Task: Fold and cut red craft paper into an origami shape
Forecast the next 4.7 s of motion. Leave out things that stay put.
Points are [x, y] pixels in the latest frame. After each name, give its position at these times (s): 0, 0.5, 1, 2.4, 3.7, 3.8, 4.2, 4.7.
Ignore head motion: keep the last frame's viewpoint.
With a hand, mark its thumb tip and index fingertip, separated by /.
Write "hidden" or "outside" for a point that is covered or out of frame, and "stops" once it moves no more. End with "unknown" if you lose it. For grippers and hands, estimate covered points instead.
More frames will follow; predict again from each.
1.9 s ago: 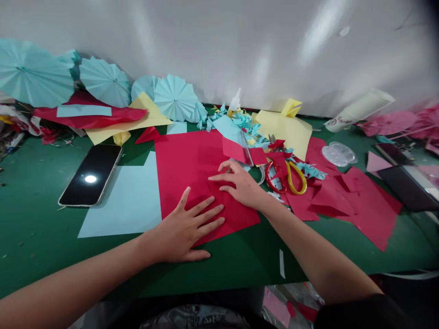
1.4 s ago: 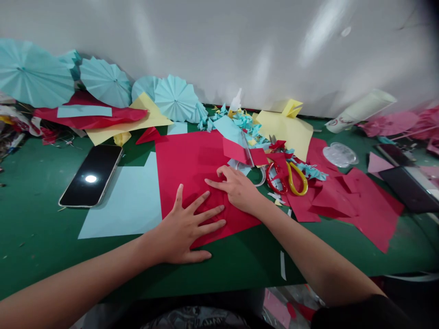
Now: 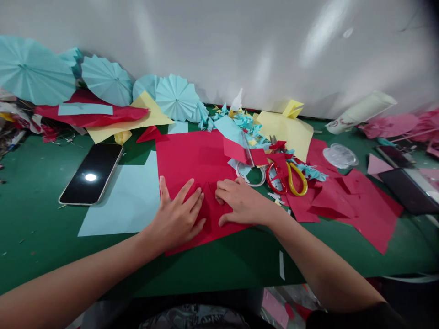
left hand: [205, 215]/[207, 199] [204, 218]/[205, 211] [207, 225]/[210, 217] [212, 248]/[227, 224] [197, 208]/[198, 208] [197, 207]/[199, 205] [202, 218]/[207, 209] [204, 222]/[207, 211]
right hand: [216, 223]/[224, 206] [211, 213]/[222, 206] [216, 208]/[221, 209] [218, 203]/[236, 202] [213, 199]/[219, 193] [213, 199]/[219, 193] [217, 196]/[214, 179] [218, 196]/[212, 183]

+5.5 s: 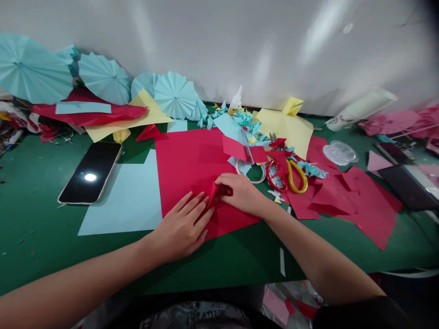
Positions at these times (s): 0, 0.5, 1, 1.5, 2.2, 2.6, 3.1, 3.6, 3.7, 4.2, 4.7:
left hand: [208, 228]/[214, 210] [211, 229]/[213, 209] [214, 235]/[213, 210] [215, 233]/[214, 209] [215, 233]/[214, 207] [214, 235]/[214, 209] [214, 236]/[215, 209] [214, 236]/[214, 209] [214, 236]/[214, 210] [215, 237]/[216, 212] [210, 238]/[216, 224]
right hand: [219, 194]/[214, 190] [208, 196]/[217, 191] [211, 190]/[220, 193] [206, 201]/[217, 198] [208, 190]/[215, 192] [212, 186]/[218, 192] stops

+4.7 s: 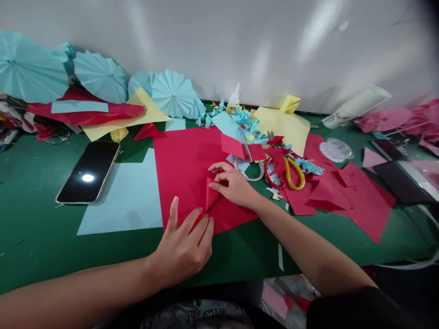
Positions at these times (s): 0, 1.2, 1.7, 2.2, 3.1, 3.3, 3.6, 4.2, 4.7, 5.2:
left hand: [209, 235]/[215, 221] [206, 225]/[208, 212] [206, 227]/[210, 206] [206, 225]/[209, 209] [208, 228]/[211, 209] [209, 229]/[211, 208] [208, 229]/[212, 205] [210, 228]/[213, 204] [210, 229]/[213, 204] [214, 215]/[211, 208]

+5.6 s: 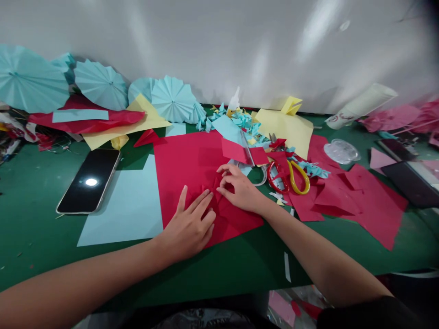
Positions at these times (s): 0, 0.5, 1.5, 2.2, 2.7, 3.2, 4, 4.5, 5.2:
left hand: [213, 222]/[211, 218] [212, 221]/[211, 219] [195, 238]/[213, 220] [196, 241]/[211, 219] [195, 240]/[211, 219] [195, 243]/[209, 219] [196, 233]/[215, 221] [198, 216]/[208, 197] [195, 222]/[205, 210]
right hand: [218, 188]/[223, 192] [219, 189]/[224, 192] [220, 189]/[223, 192] [212, 202]/[224, 194] [224, 189]/[228, 190] [213, 213]/[209, 211] [215, 198]/[212, 189] [215, 202]/[207, 202] [216, 192]/[201, 193]

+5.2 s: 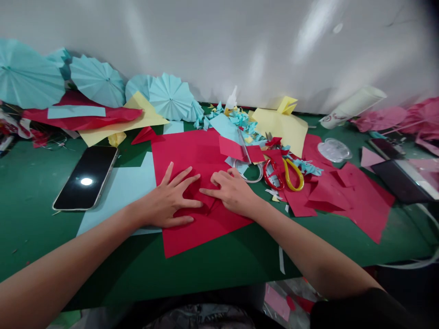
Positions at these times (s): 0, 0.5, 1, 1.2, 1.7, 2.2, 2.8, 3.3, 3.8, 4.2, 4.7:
left hand: [192, 217]/[203, 207] [194, 218]/[209, 209] [194, 219]/[203, 199] [196, 219]/[202, 193] [199, 228]/[210, 198] [201, 229]/[208, 200] [199, 223]/[201, 201] [198, 220]/[205, 202] [198, 219]/[203, 199] [202, 228]/[208, 196] [202, 231]/[212, 201]
right hand: [214, 189]/[199, 190] [211, 186]/[199, 182] [210, 196]/[205, 199] [211, 203]/[205, 207] [217, 208]/[206, 217] [231, 187]/[217, 196] [224, 187]/[214, 186] [220, 188]/[211, 191] [214, 187]/[212, 189] [214, 187]/[213, 191] [216, 185]/[218, 184]

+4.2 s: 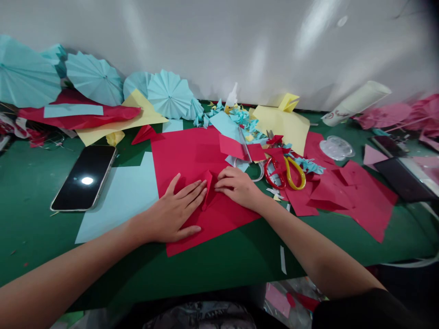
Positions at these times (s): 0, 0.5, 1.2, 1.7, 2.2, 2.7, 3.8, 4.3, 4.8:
small folded red origami paper: [209, 189] [210, 187] [209, 188] [208, 188] [211, 189] [208, 186] [202, 186] [205, 186] [219, 180]
left hand: [202, 229]/[208, 196] [202, 231]/[212, 200] [196, 231]/[214, 208] [197, 230]/[213, 211] [201, 231]/[211, 212] [200, 227]/[202, 217] [190, 198]/[197, 191] [195, 207]/[201, 205] [192, 210]/[209, 207]
right hand: [214, 186]/[214, 190] [216, 184]/[219, 184] [214, 185]/[209, 181] [215, 193]/[214, 194] [219, 185]/[217, 182] [210, 209]/[218, 212] [210, 194]/[208, 187] [211, 192]/[210, 183] [214, 188]/[216, 165]

